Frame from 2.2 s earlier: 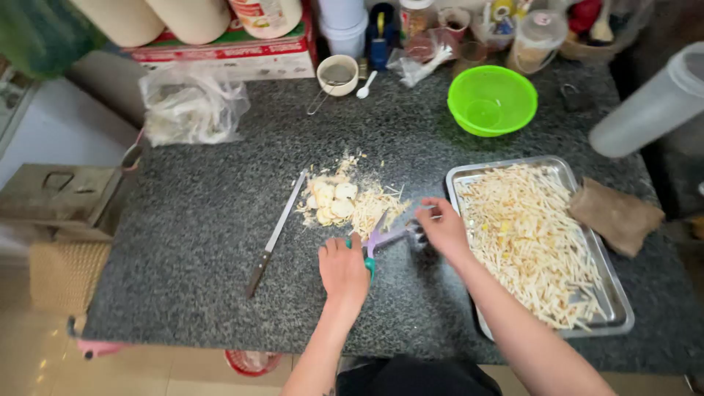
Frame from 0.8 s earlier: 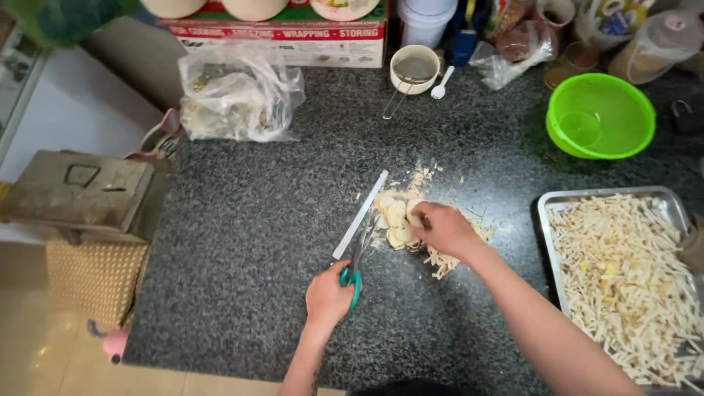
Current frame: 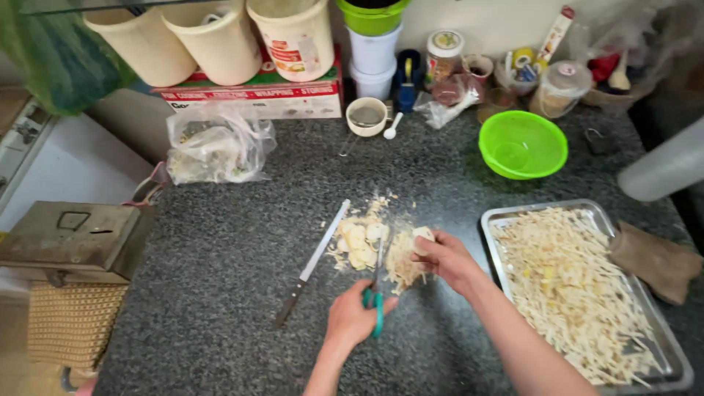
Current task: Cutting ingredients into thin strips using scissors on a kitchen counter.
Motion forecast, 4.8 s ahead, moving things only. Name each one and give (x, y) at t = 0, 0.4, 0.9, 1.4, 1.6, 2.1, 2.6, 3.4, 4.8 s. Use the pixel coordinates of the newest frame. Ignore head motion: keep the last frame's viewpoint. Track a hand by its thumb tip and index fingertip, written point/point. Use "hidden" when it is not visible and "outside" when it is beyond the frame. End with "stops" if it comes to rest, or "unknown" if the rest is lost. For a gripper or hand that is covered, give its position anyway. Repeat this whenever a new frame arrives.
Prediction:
teal-handled scissors: (376, 284) (416, 284) (415, 285) (414, 284) (414, 283) (412, 288) (416, 286) stops
pale round ingredient slice: (424, 238) (438, 247) (435, 252) (430, 255) (430, 255) (437, 252) (437, 254) (432, 258) (437, 251)
left hand: (394, 306)/(371, 289) (420, 310)/(411, 291) (423, 305)/(414, 298) (422, 306)/(412, 297) (423, 307)/(413, 303) (425, 311)/(410, 293) (424, 311)/(415, 303) stops
right hand: (422, 242)/(418, 239) (435, 251)/(431, 250) (429, 249)/(429, 253) (421, 257)/(424, 259) (421, 258)/(424, 261) (430, 253)/(431, 253) (430, 254)/(431, 256) (424, 261)/(425, 263) (429, 251)/(433, 255)

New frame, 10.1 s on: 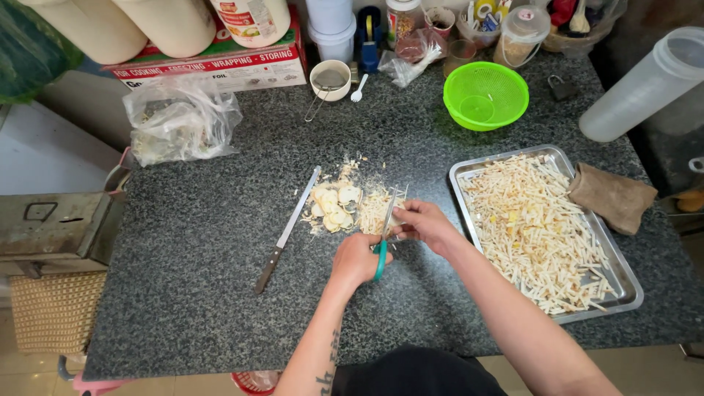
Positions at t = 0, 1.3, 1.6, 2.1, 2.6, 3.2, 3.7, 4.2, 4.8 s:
right hand: (394, 210)/(396, 213) (399, 199)/(401, 202) (397, 202)/(399, 205) (392, 209)/(395, 212) (400, 198)/(402, 200) (398, 200)/(400, 204) (395, 205)/(397, 208) (393, 208)/(396, 210) (402, 199)/(403, 201)

